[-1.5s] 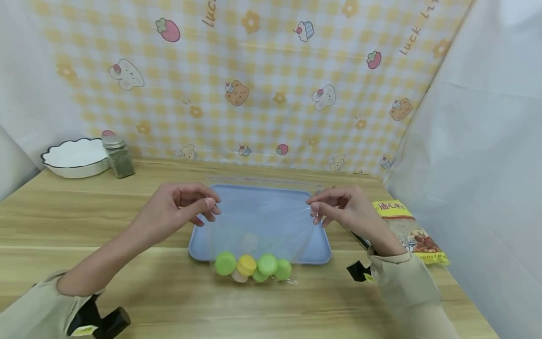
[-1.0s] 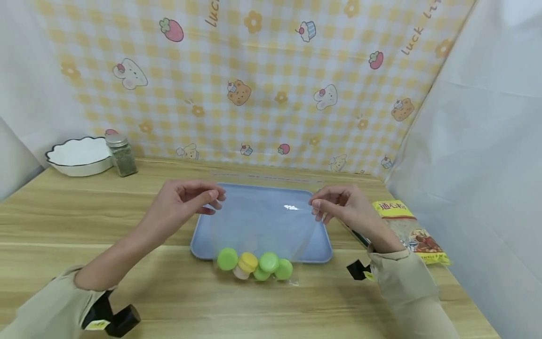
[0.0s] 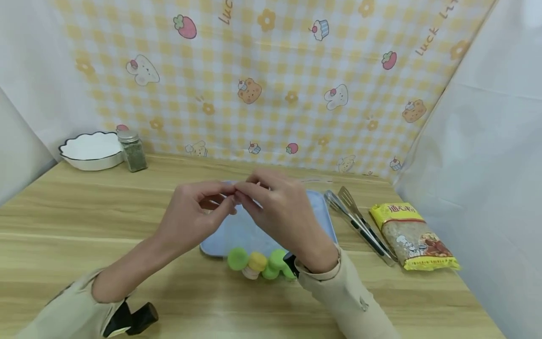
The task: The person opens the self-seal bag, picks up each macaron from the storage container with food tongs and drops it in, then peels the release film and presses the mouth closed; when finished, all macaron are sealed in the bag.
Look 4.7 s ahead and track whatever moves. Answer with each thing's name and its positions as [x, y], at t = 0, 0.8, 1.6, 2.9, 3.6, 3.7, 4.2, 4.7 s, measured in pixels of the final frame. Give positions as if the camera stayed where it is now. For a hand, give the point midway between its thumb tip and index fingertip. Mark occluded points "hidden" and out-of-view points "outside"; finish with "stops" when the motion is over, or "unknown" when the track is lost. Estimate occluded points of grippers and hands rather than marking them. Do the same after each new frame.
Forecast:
clear self-seal bag of macarons: [269, 239] [262, 246] [258, 246] [267, 233] stops
thin clear release film strip: hidden hidden hidden [275, 178] [304, 167] [310, 166] [322, 163] [328, 162]
left hand: [235, 198] [233, 209] [237, 207] [234, 196] [228, 191] [227, 191] stops
right hand: [231, 193] [240, 202] [245, 199] [288, 173] [332, 152] [338, 150] [358, 145] [369, 144]

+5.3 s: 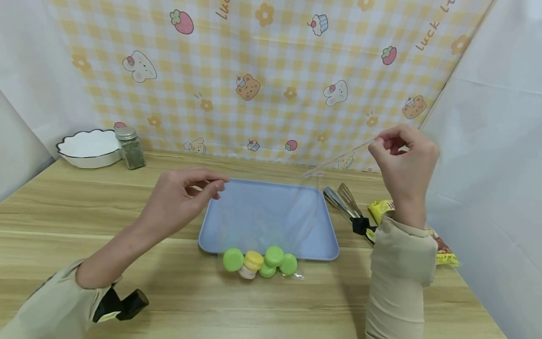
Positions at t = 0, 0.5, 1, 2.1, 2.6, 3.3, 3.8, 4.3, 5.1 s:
thin clear release film strip: [336, 158] [346, 157] [352, 155] [360, 159] [327, 192] [332, 189] [347, 183] [351, 180] [353, 173]
right hand: [382, 141] [392, 141] [397, 142] [411, 145] [331, 194] [338, 205] [364, 201] [377, 190] [379, 179]

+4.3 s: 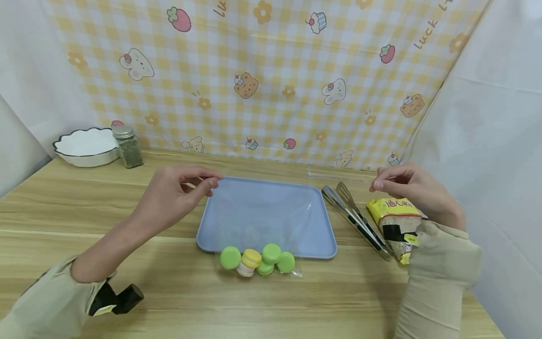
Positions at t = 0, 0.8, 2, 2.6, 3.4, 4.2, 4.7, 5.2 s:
thin clear release film strip: [349, 179] [351, 172] [359, 169] [396, 164] hidden hidden hidden hidden
right hand: [375, 189] [377, 178] [391, 172] [407, 169] [379, 252] [298, 187] [301, 185] [308, 191]

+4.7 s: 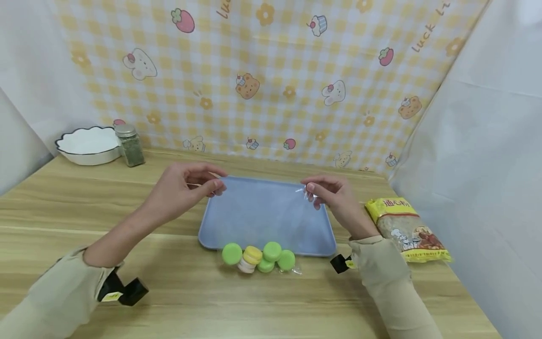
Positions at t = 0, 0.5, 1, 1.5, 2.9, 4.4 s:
left hand: [219, 181] [218, 183] [214, 193] [216, 195] [220, 194] [216, 189]
right hand: [302, 184] [309, 190] [315, 200] [314, 200] [317, 188] [236, 206]

